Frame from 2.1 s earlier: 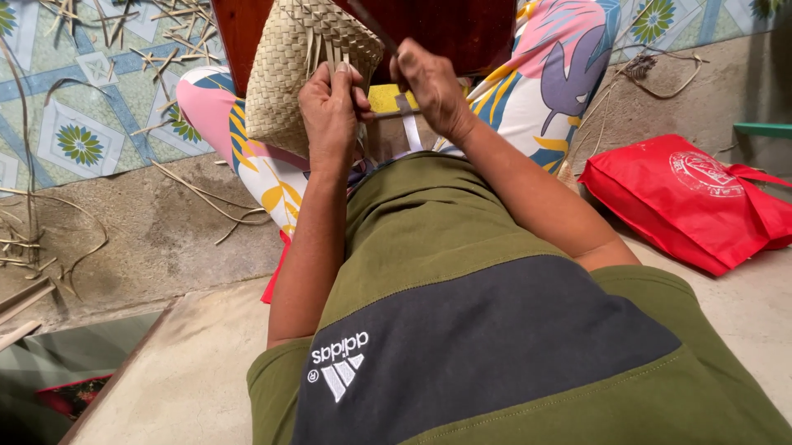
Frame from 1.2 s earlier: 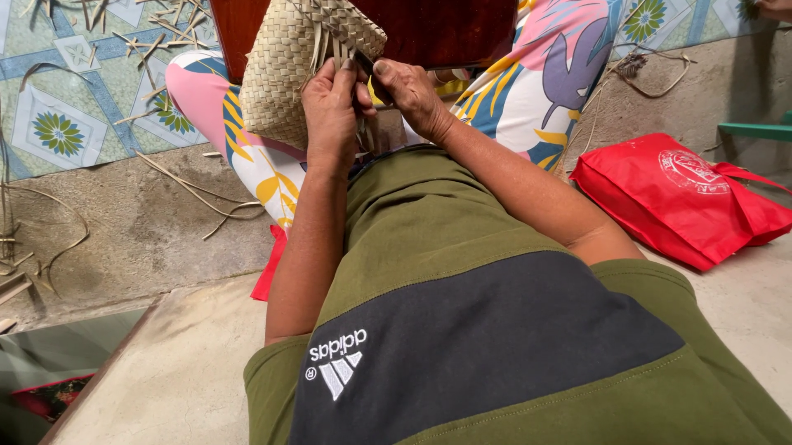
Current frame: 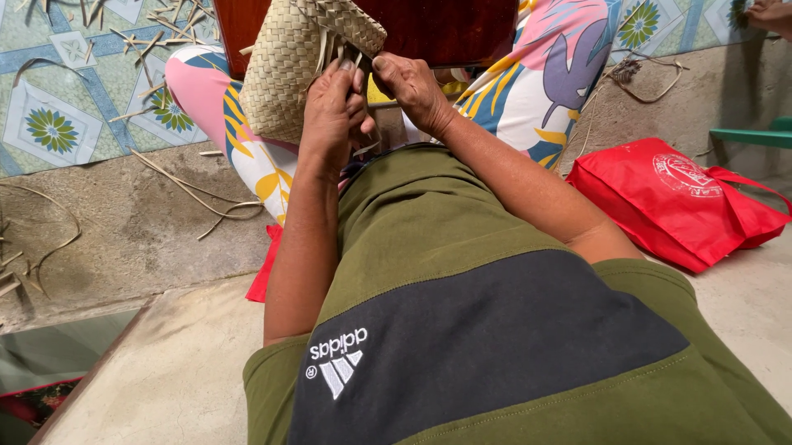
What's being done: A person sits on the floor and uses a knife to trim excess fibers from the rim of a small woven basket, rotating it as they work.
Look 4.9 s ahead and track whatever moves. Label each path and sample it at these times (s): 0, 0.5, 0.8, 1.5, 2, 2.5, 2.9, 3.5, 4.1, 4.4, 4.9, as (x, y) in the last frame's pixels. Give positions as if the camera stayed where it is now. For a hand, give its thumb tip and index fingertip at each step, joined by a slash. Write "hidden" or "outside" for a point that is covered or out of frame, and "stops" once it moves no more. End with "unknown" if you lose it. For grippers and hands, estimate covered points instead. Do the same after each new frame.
small woven basket: (297, 57) (298, 46) (298, 41) (305, 42) (309, 44) (311, 45) (306, 45) (300, 48) (288, 55) (288, 51) (295, 42)
knife with teal handle: (369, 64) (385, 40) outside (371, 12) (373, 15) (372, 19) (368, 19) (340, 44) (335, 50) (341, 58) (395, 67)
left hand: (347, 65)/(354, 85) (352, 97)/(360, 113) (345, 105)/(347, 129) (320, 79)/(303, 90) (327, 74)/(325, 77) (337, 59)/(331, 71) (310, 37)/(337, 69) (326, 51)/(334, 63) (323, 56)/(331, 65) (321, 64)/(328, 67) (260, 81)/(263, 81)
right hand: (379, 60)/(386, 90) (396, 56)/(395, 77) (358, 6)/(359, 10) (361, 48)/(359, 45) (364, 47)/(375, 55) (363, 46)/(367, 49) (363, 50)/(368, 58) (365, 59)/(373, 96) (361, 66)/(366, 91) (363, 70)/(367, 92) (377, 66)/(382, 68)

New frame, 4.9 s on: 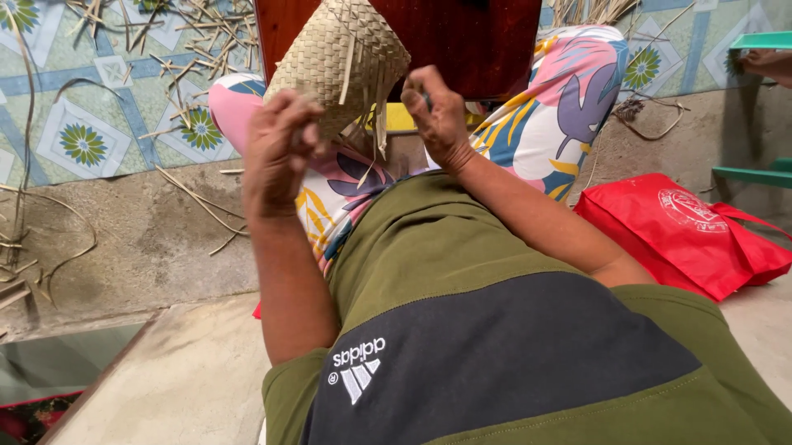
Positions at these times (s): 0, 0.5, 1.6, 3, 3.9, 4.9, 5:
small woven basket: (334, 68) (324, 65) (387, 97) (392, 105) (400, 98) (385, 100) (385, 99)
knife with teal handle: (421, 94) (416, 20) (479, 28) (449, 46) (446, 45) (414, 52) (412, 51)
left hand: (303, 100)/(305, 99) (224, 80)/(180, 60) (319, 103)/(351, 100) (371, 105)/(369, 92) (385, 96)/(378, 97) (368, 82)/(360, 84) (368, 82)/(359, 86)
right hand: (406, 92)/(408, 95) (400, 59)/(396, 50) (452, 62)/(446, 54) (436, 71)/(433, 70) (430, 67)/(425, 62) (401, 78)/(398, 78) (401, 80)/(399, 79)

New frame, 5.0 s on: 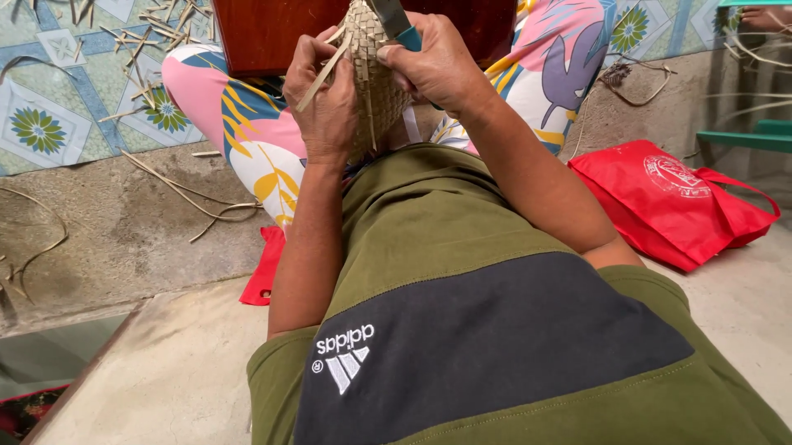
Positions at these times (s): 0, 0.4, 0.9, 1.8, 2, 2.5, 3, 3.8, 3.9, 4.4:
small woven basket: (368, 77) (372, 82) (376, 75) (385, 70) (385, 71) (387, 71) (385, 68) (366, 106) (370, 105) (348, 80)
knife with teal handle: (396, 21) (402, 24) (396, 50) (377, 71) (375, 66) (369, 60) (368, 57) (378, 15) (386, 10) (413, 19)
left hand: (348, 58)/(339, 63) (347, 55)/(337, 59) (352, 67)/(344, 61) (358, 74)/(353, 72) (361, 76)/(358, 71) (360, 82)/(357, 78) (379, 89)/(377, 88) unknown
right hand: (385, 55)/(383, 53) (384, 52)/(387, 53) (421, 84)/(425, 93) (400, 101)/(400, 115) (398, 96)/(398, 110) (388, 92)/(389, 103) (386, 86)/(382, 96) (392, 54)/(398, 53) (398, 51)/(404, 50) (408, 74)/(414, 76)

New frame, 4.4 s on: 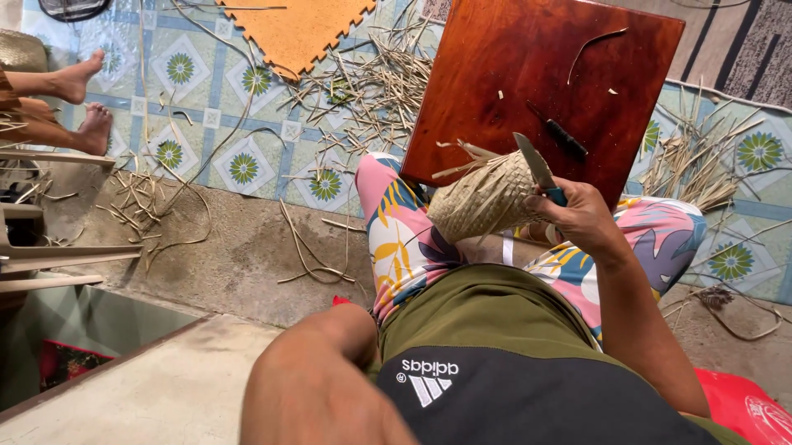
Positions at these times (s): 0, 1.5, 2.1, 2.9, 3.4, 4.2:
small woven basket: (485, 198) (489, 184) (472, 187) (469, 189) (476, 179) (469, 182)
knife with teal handle: (542, 173) (523, 147) (523, 168) (518, 169) (520, 165) (534, 172)
left hand: (356, 195)/(374, 190) (508, 210)/(504, 194) (488, 216)/(482, 209) (486, 202)/(489, 195) (490, 186)/(492, 186) (493, 209)/(488, 210)
right hand: (529, 205)/(533, 207) (521, 171)/(521, 176) (515, 194)/(515, 196) (515, 195)/(515, 197) (523, 184)/(520, 170) (521, 193)/(518, 191)

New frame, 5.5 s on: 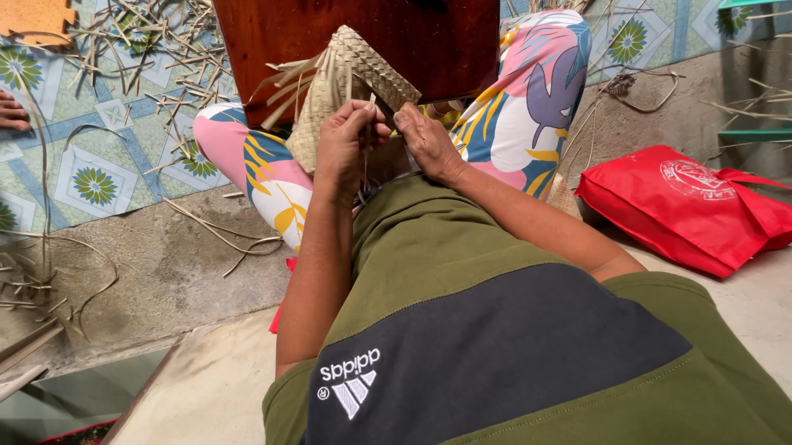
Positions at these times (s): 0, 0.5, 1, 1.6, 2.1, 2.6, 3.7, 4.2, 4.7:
small woven basket: (346, 94) (346, 101) (330, 107) (328, 99) (332, 93) (339, 96) (346, 88) (327, 106) (323, 95)
knife with teal handle: (389, 114) (390, 38) (380, 52) (373, 57) (379, 95) (384, 103) (385, 111) (365, 35) (375, 49)
left hand: (367, 106)/(374, 114) (150, 123)/(77, 94) (359, 127)/(365, 115) (355, 103)/(359, 107) (364, 98)/(364, 96) (370, 105)/(373, 102) (364, 92)/(364, 94) (122, 160)/(61, 116) (352, 119)/(339, 117)
right hand: (398, 113)/(402, 132) (394, 72)/(391, 35) (377, 87)/(375, 86) (372, 88)/(372, 88) (398, 109)/(399, 126) (398, 116)/(401, 132) (401, 120)/(400, 133) (369, 74)/(359, 67) (379, 89)/(377, 89)

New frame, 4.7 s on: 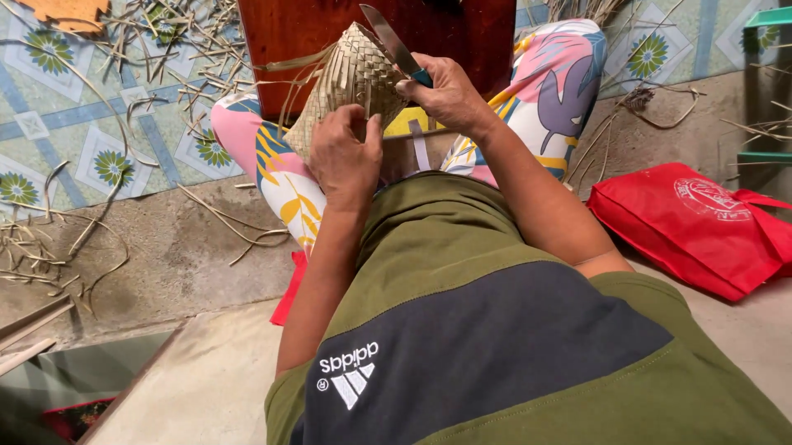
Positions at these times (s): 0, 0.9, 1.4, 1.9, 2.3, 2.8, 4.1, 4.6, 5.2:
small woven basket: (346, 94) (349, 95) (349, 96) (357, 95) (332, 83) (339, 74) (329, 85) stops
knife with teal handle: (400, 51) (384, 100) (381, 100) (407, 96) (401, 26) (377, 30) (374, 91) (372, 92) (382, 102)
left hand: (373, 119)/(360, 117) (365, 101)/(372, 103) (367, 102)/(376, 107) (266, 75)/(277, 78) (260, 96)/(247, 85) (359, 102)/(341, 107) (356, 91)/(366, 97) (356, 92)/(365, 100) (361, 100)/(368, 111)
right hand: (402, 91)/(400, 90) (399, 114)/(400, 114) (396, 117)/(396, 119) (408, 105)/(409, 105) (393, 49)/(396, 2) (370, 57)/(365, 51) (389, 100)/(393, 117) (388, 97)/(392, 114) (393, 105)/(398, 119)

